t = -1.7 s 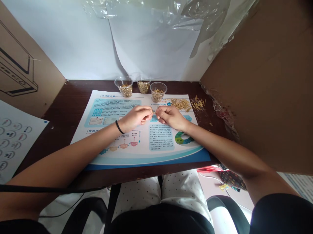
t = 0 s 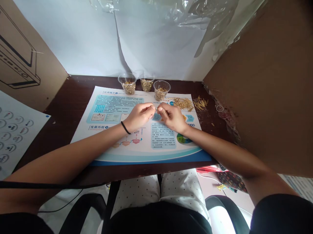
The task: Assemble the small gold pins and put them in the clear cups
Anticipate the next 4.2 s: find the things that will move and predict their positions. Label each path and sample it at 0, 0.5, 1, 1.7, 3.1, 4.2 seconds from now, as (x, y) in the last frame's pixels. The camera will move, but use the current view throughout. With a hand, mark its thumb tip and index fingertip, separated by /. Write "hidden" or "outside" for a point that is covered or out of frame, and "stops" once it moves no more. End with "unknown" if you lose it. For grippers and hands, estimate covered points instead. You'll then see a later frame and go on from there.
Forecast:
left hand: (155, 109)/(149, 117) (155, 109)/(150, 117) (155, 110)/(151, 119) (156, 106)/(159, 109) (158, 108)/(156, 114) (157, 108)/(156, 115)
right hand: (157, 108)/(161, 116) (158, 107)/(161, 116) (157, 108)/(161, 116) (160, 103)/(158, 109) (159, 106)/(161, 117) (159, 110)/(165, 120)

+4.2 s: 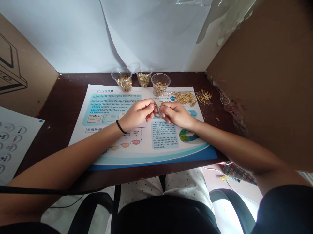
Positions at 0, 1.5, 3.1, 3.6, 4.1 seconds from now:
left hand: (156, 106)/(156, 113) (155, 109)/(148, 117) unknown
right hand: (159, 108)/(165, 118) (159, 108)/(164, 118) (157, 102)/(161, 112) stops

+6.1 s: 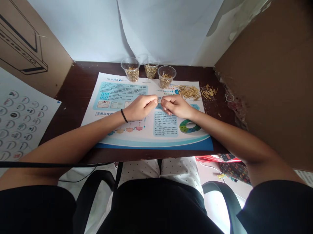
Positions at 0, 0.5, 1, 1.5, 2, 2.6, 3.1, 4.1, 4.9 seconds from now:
small gold pin: (159, 100) (159, 100) (158, 92) (159, 93) (160, 97) (161, 97) (159, 98) (157, 100) (156, 102)
left hand: (157, 102)/(152, 109) (157, 98)/(153, 107) (159, 89)/(162, 95) (162, 92)/(159, 102) (156, 97)/(153, 100) (154, 96)/(149, 110) (156, 96)/(152, 107) (155, 99)/(150, 109) (153, 103)/(149, 112)
right hand: (160, 101)/(168, 111) (159, 101)/(165, 111) (157, 92)/(157, 105) (158, 92)/(159, 95) (160, 94)/(158, 93) (159, 95)/(165, 107) (159, 98)/(163, 108) (159, 103)/(165, 110) (156, 105)/(164, 110)

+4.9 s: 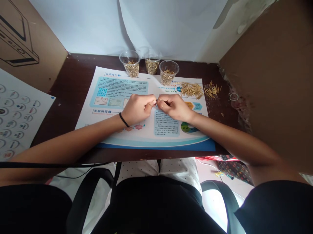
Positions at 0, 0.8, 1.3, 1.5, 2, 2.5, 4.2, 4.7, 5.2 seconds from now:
small gold pin: (157, 100) (157, 100) (157, 99) (157, 99) (156, 99) (157, 95) (184, 62) hidden hidden
left hand: (154, 101)/(150, 110) (155, 96)/(154, 103) (157, 93)/(154, 101) (159, 94)/(156, 100) (155, 95)/(154, 100) (155, 97)/(154, 103) unknown
right hand: (157, 102)/(166, 109) (158, 97)/(159, 100) (157, 100)/(160, 96) (157, 100)/(160, 95) (160, 99)/(161, 95) (159, 94)/(160, 95) (188, 62)/(180, 63) unknown

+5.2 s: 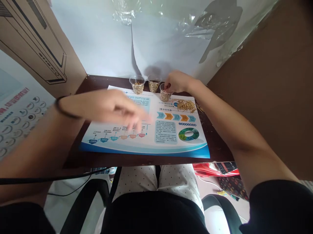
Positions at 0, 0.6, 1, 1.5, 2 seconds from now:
small gold pin sleeve: hidden hidden (171, 75) (167, 104) (162, 110)
left hand: (141, 106)/(142, 97) (154, 84)/(157, 83) (155, 76)/(156, 76) (159, 106)/(160, 107) (160, 104)/(158, 106)
right hand: (167, 91)/(166, 91) (165, 90)/(166, 88) (174, 78)/(170, 81) (167, 101)/(167, 104) (161, 109)/(166, 116)

